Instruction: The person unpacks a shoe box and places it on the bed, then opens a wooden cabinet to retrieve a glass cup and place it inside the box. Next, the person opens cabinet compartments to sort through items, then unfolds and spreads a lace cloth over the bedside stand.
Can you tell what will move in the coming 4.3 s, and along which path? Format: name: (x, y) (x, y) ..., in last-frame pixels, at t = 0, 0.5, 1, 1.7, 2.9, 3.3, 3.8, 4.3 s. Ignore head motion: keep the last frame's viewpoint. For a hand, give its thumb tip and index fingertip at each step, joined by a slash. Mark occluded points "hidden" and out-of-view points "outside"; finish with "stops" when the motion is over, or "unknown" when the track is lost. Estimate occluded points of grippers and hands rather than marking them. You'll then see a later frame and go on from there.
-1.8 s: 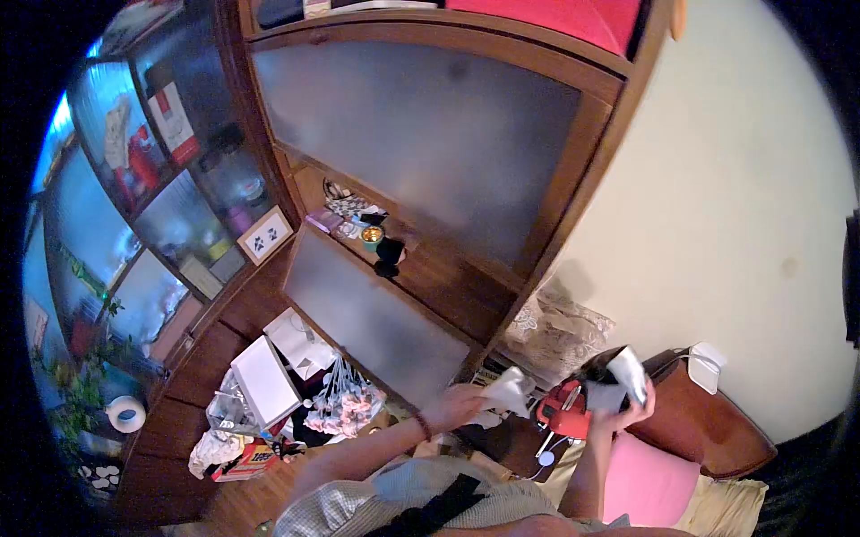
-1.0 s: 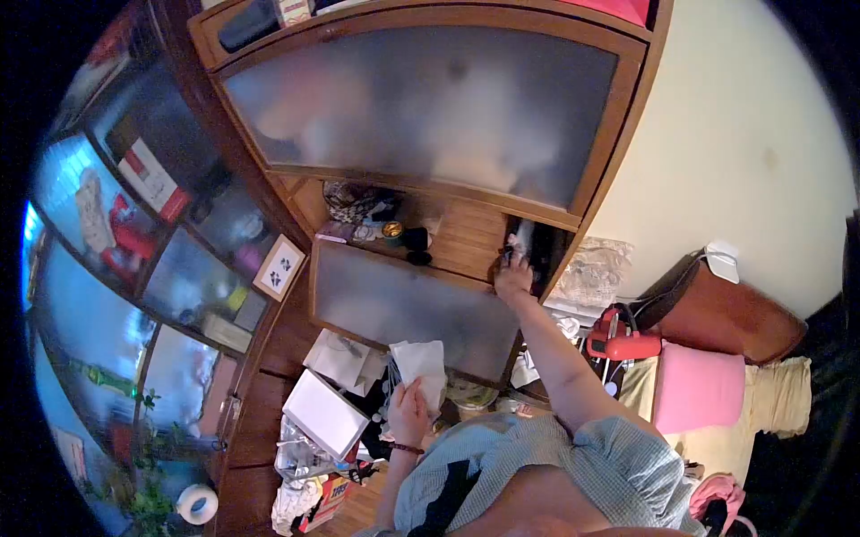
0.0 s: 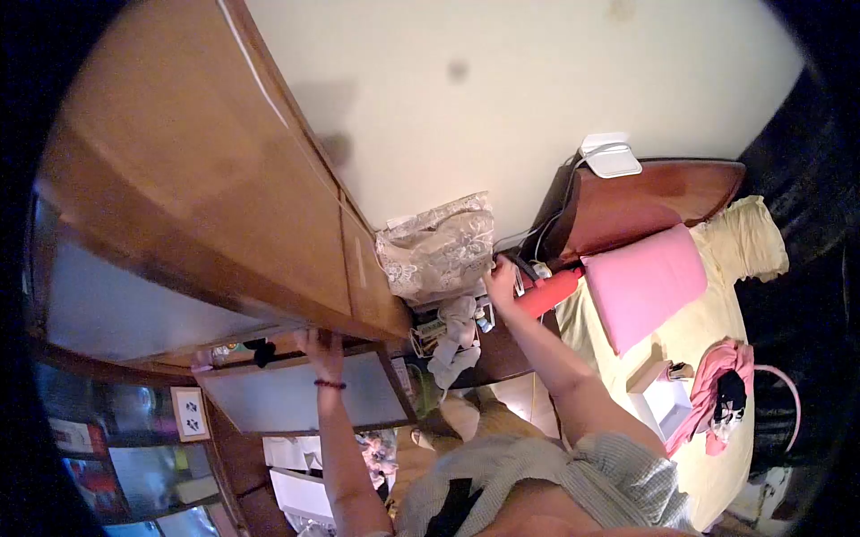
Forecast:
cream lace cloth: (437, 250) (428, 232) (461, 172) (599, 373) (596, 383) (615, 402) (621, 389) (608, 376)
left hand: (335, 329)/(319, 315) (355, 385)/(352, 371) (387, 354)/(380, 343) (545, 314)/(541, 290) (581, 398)/(578, 392) (588, 398)/(585, 389) (592, 395)/(595, 389) (580, 390)/(582, 382)
right hand: (483, 273)/(496, 260) (442, 180)/(444, 189) (515, 104)/(503, 105) (632, 348)/(618, 335) (634, 383)/(633, 382) (644, 387)/(641, 384) (667, 378)/(666, 368) (658, 368)/(657, 360)

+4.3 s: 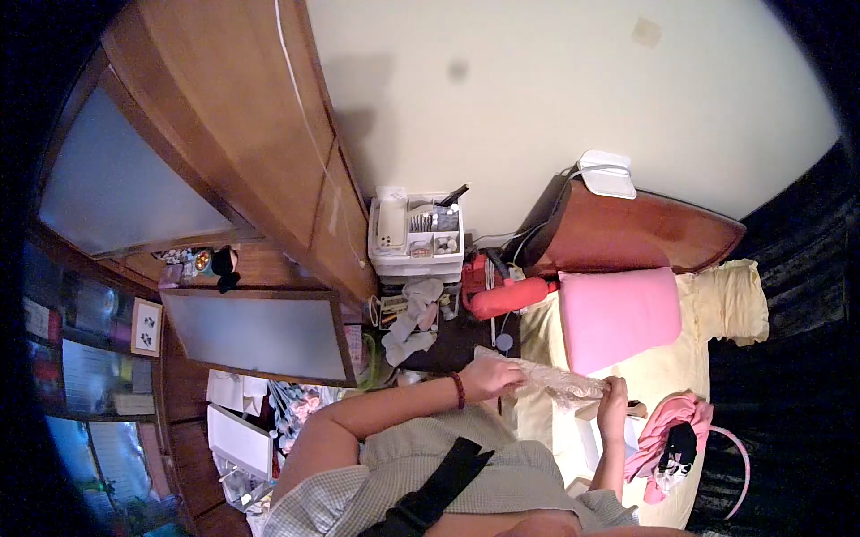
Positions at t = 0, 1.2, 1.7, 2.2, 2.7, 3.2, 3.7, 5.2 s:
cream lace cloth: (551, 381) (470, 378) (450, 367) (449, 370) (451, 371) (447, 367) (443, 351) (438, 185)
left hand: (519, 388)/(522, 381) (387, 380)/(393, 368) (345, 378)/(346, 362) (348, 405)/(360, 379) (344, 406)/(360, 389) (348, 400)/(359, 388) (343, 375)/(350, 358) (383, 149)/(369, 128)
right hand: (607, 390)/(607, 382) (555, 379)/(554, 376) (562, 362)/(558, 360) (564, 361)/(555, 361) (554, 361)/(544, 360) (550, 360)/(539, 361) (553, 350)/(543, 352) (501, 178)/(497, 163)

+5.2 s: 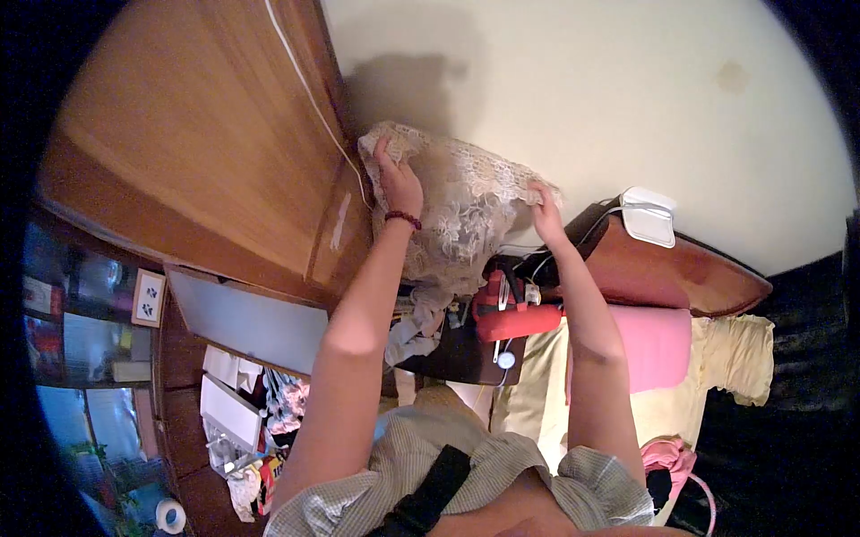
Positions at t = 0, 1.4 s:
cream lace cloth: (460, 208) (409, 256)
left hand: (401, 159)/(385, 132) (347, 402)/(348, 398)
right hand: (534, 203)/(532, 185) (344, 389)/(345, 383)

